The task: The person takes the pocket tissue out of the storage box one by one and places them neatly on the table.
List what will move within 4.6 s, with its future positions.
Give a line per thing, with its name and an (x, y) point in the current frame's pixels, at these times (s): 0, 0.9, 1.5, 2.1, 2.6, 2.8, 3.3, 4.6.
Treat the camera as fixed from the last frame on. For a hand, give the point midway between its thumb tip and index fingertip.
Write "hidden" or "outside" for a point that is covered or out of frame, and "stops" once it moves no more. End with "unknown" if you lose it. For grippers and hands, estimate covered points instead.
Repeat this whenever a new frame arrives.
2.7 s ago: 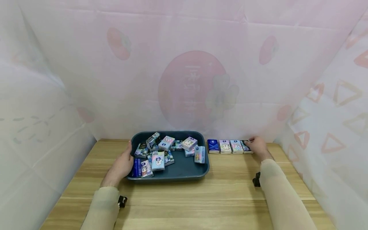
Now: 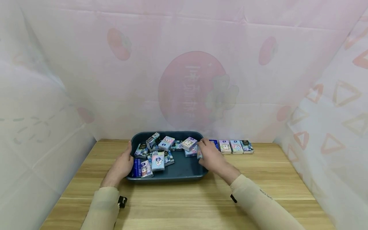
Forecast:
light blue tissue pack: (200, 153) (207, 142) (222, 138) (237, 137) (247, 137) (251, 138) (257, 142) (257, 146)
right hand: (194, 151) (203, 138) (220, 132) (235, 131) (245, 132) (248, 133) (255, 137) (254, 144)

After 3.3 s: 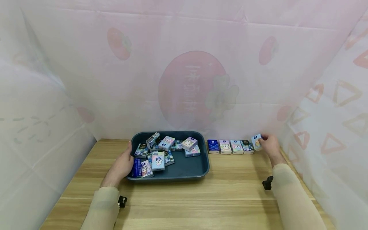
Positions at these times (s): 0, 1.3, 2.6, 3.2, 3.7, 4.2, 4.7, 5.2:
right hand: (255, 137) (254, 144) (223, 134) (199, 141) (180, 149) (166, 158) (162, 160) (160, 158)

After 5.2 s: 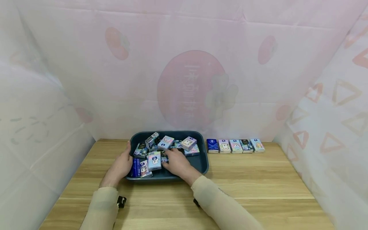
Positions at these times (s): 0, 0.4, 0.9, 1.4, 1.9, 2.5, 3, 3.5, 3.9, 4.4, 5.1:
dark floral tissue pack: (165, 158) (163, 156) (168, 157) (179, 152) (192, 150) (208, 148) (215, 148) (215, 158) (214, 158) (214, 158) (216, 156)
right hand: (159, 158) (159, 158) (164, 158) (174, 153) (187, 151) (203, 148) (211, 149) (210, 157) (210, 159) (208, 159) (206, 146)

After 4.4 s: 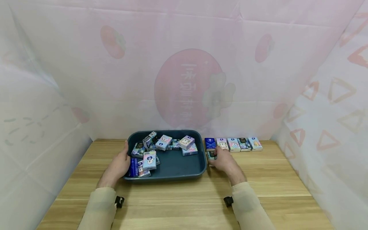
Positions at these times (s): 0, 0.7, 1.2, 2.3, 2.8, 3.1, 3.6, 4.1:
pink tissue pack: (186, 142) (186, 142) (186, 142) (181, 142) (176, 142) (173, 142) (174, 141) (176, 140)
right hand: (206, 158) (204, 145) (189, 143) (184, 137) (177, 137) stops

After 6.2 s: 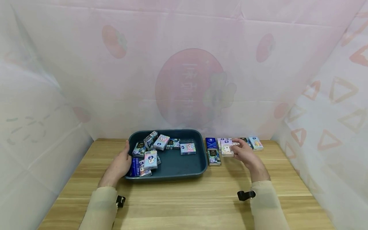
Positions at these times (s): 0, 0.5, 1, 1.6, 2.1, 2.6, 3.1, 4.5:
pink tissue pack: (227, 148) (228, 155) stops
right hand: (226, 143) (227, 150) (225, 152) (226, 152) (227, 147) (224, 143) (204, 141) (178, 149)

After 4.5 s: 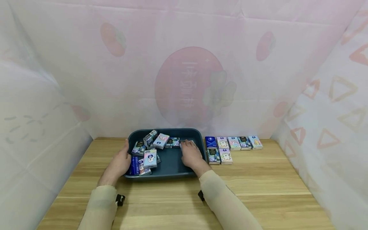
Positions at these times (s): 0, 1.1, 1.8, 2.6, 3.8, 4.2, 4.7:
light blue and pink tissue pack: (187, 146) (181, 153) (191, 145) (213, 142) (237, 148) (239, 153) (237, 155)
right hand: (177, 148) (176, 152) (185, 143) (207, 140) (233, 146) (235, 150) (232, 154)

